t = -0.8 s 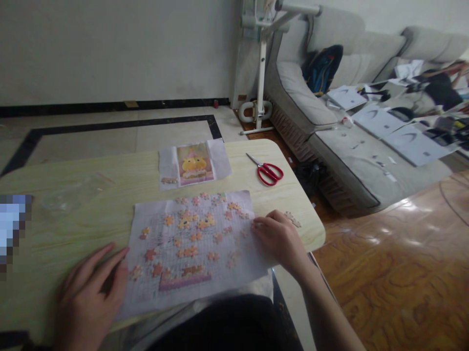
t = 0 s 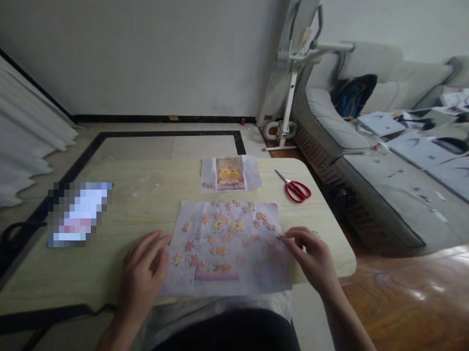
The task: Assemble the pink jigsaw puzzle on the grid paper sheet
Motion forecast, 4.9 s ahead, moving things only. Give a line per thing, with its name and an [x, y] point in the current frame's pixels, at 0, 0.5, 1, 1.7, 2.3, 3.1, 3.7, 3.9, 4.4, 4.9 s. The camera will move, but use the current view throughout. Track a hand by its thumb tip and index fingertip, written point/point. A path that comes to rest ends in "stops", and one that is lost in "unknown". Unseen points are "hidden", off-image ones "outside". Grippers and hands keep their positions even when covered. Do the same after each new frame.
red-orange puzzle piece: [280, 237] [222, 285] [195, 299] [190, 276] [174, 273] [156, 269] [176, 261] [177, 260] [168, 257] [175, 259]
left hand: [167, 250]/[171, 240] [222, 287]/[229, 266] [200, 299]/[205, 286] [193, 278]/[199, 267] [195, 291]/[200, 281] [163, 271]/[165, 261] [175, 267]/[175, 258] [176, 266]/[175, 258] [167, 265]/[165, 257] [173, 268]/[175, 256]
right hand: [283, 239]/[283, 241] [232, 275]/[237, 282] [232, 285]/[229, 278] [239, 278]/[231, 277] [216, 289]/[207, 288] [280, 255]/[277, 247] [300, 253]/[294, 245] [300, 252]/[294, 245] [287, 263]/[281, 257] [268, 273]/[261, 277]

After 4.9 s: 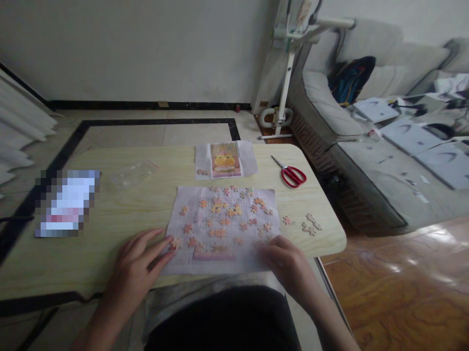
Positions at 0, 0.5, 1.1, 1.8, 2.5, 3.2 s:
red-orange puzzle piece: [172, 244] [172, 245] [170, 246] [148, 242] [144, 241] [141, 241]
peach and cream puzzle piece: [177, 243] [177, 243] [174, 245] [158, 238] [152, 238] [147, 237]
left hand: [171, 252]/[173, 241] [174, 248]/[171, 242] [177, 248]/[177, 240] [156, 245]/[151, 242] [152, 254]/[151, 242] [227, 276]/[225, 272]
right hand: [265, 253]/[258, 257] [264, 255]/[262, 263] [246, 249]/[244, 256] [279, 233]/[275, 229] [279, 234]/[276, 238] [226, 288]/[225, 283]

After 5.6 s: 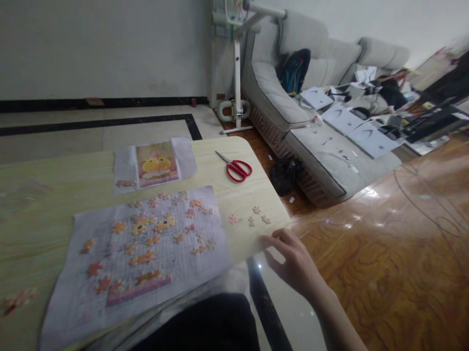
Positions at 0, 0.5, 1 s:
right hand: [267, 250]/[259, 237] [265, 236]/[262, 235] [260, 230]/[259, 226]

